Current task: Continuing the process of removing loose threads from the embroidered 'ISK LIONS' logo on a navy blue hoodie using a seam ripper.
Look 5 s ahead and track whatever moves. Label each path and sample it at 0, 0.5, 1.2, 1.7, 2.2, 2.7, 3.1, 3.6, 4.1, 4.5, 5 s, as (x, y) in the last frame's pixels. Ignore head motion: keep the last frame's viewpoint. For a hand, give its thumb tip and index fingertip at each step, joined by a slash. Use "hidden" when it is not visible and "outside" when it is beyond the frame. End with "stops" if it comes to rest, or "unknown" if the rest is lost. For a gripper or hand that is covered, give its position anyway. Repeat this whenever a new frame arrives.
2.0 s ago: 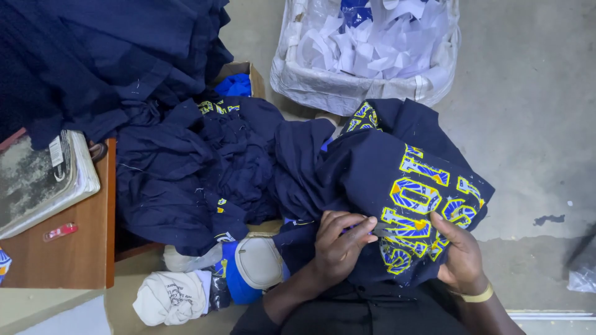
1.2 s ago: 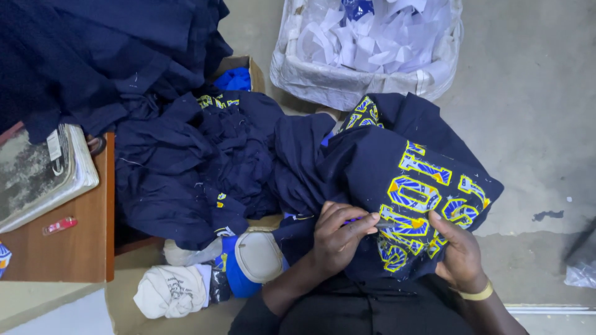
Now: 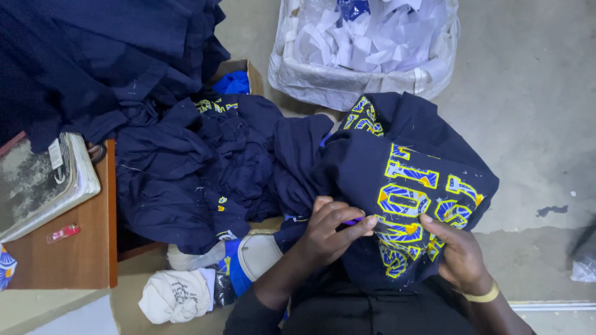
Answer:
left hand: (372, 227)/(373, 220) (371, 228)/(372, 218) (374, 229)/(377, 221) (373, 228)/(374, 219) (371, 223)/(368, 210) (382, 229)/(367, 210) (382, 227)/(367, 212) (384, 229)/(369, 213) (381, 228)/(367, 212) (376, 224)/(364, 205) (378, 218)/(376, 202)
right hand: (427, 240)/(424, 223) (432, 240)/(425, 225) (432, 239)/(425, 225) (432, 218)/(427, 194) (444, 213)/(429, 191) (439, 210)/(426, 188) (438, 208)/(421, 188) (437, 208)/(421, 188) (437, 208)/(423, 187) (436, 203)/(425, 185) (417, 251)/(404, 244)

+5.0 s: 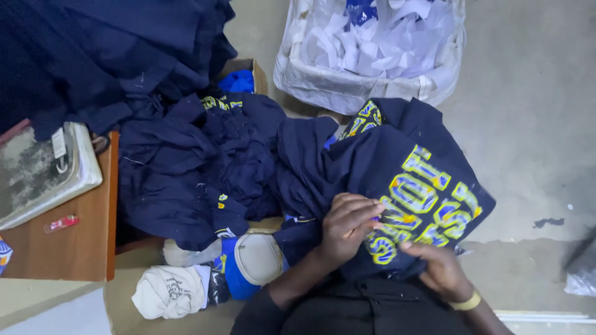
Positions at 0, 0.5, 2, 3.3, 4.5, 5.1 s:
navy hoodie with ISK LIONS logo: (410, 188) (420, 187) (421, 188) (421, 182) (423, 186) (421, 187)
purple-handled thread snips: (373, 221) (372, 222) (371, 224) (378, 243) (379, 239) (364, 227)
left hand: (382, 223)/(381, 207) (378, 230)/(382, 215) (380, 229)/(379, 216) (389, 248)/(379, 232) (384, 244)/(385, 228) (374, 236)/(370, 209)
right hand: (418, 258)/(404, 250) (432, 235)/(423, 211) (442, 234)/(426, 203) (438, 223)/(425, 199) (453, 225)/(435, 201) (447, 227)/(435, 200)

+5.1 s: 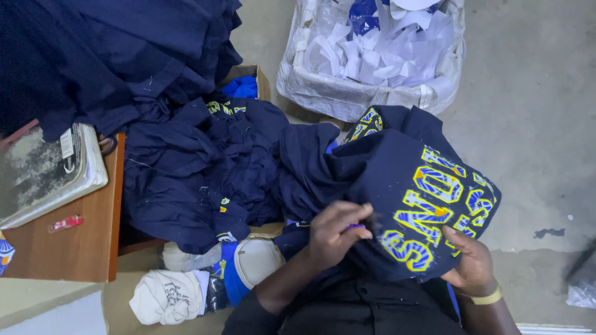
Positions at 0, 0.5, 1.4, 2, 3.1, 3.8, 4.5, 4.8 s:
navy hoodie with ISK LIONS logo: (419, 188) (423, 188) (382, 172) (385, 191) stops
purple-handled thread snips: (361, 225) (325, 231) (319, 215) (353, 262) (365, 240) (367, 244) (377, 251) (376, 253)
left hand: (371, 234)/(367, 208) (353, 225)/(321, 239) (331, 202)/(338, 200) (373, 261)/(344, 272) (369, 244)/(369, 237) (368, 243)/(371, 244) (380, 256)/(379, 245) (376, 256)/(377, 248)
right hand: (444, 227)/(433, 201) (429, 211)/(441, 174) (414, 239)/(398, 253) (411, 247)/(414, 211) (410, 241)/(407, 210) (408, 246)/(401, 217) (408, 240)/(404, 226) (405, 243)/(404, 228)

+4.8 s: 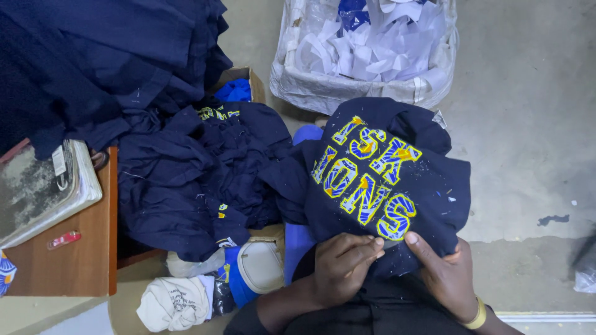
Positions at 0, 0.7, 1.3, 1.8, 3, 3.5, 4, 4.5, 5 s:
navy hoodie with ISK LIONS logo: (385, 181) (387, 182) (385, 189) (381, 190) (381, 187) (382, 185) (381, 184) (372, 181) (364, 176)
purple-handled thread snips: (379, 247) (365, 237) (370, 236) (367, 219) (370, 232) (369, 231) (369, 230) (355, 247) (350, 238)
left hand: (380, 249)/(380, 242) (368, 242)/(366, 230) (365, 239)/(371, 232) (366, 228)/(379, 237) (363, 237)/(371, 227) (362, 234)/(370, 226) (365, 233)/(370, 228) (367, 250)/(355, 231) (359, 239)/(350, 226)
right hand: (408, 236)/(407, 221) (407, 244)/(410, 220) (405, 249)/(405, 220) (398, 256)/(395, 232) (418, 257)/(406, 237) (413, 255)/(407, 235) (403, 242)/(405, 221) (397, 245)/(393, 223) (375, 234)/(387, 209)

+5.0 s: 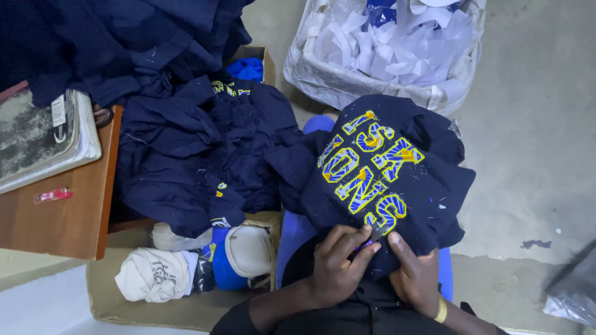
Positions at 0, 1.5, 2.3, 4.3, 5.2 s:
navy hoodie with ISK LIONS logo: (385, 180) (387, 187) (386, 185) (398, 180) (394, 187)
purple-handled thread snips: (369, 242) (375, 224) (381, 222) (384, 212) (401, 207)
left hand: (377, 244)/(371, 230) (365, 223)/(377, 225) (375, 220)/(384, 221) (391, 219)/(395, 200) (397, 211)/(409, 202)
right hand: (388, 240)/(403, 216) (415, 259)/(397, 245) (400, 242)/(399, 216) (589, 229)/(592, 229) (424, 249)/(429, 234)

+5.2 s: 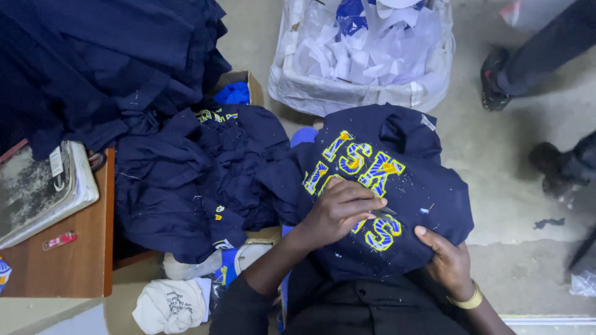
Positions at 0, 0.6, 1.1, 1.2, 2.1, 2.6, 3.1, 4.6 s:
purple-handled thread snips: (378, 210) (382, 216) (383, 221) (382, 220) (381, 236) (386, 231) (387, 231) (379, 222)
left hand: (376, 214)/(384, 204) (378, 219)/(387, 210) (380, 221)/(389, 214) (378, 223)/(388, 216) (377, 236)/(390, 235) (384, 231)/(392, 222) (381, 229)/(393, 226) (379, 227)/(385, 217)
right hand: (418, 246)/(420, 231) (420, 254)/(429, 239) (426, 254)/(426, 233) (442, 245)/(427, 221) (411, 227)/(415, 205) (409, 232)/(400, 209) (424, 250)/(410, 236) (415, 230)/(399, 206)

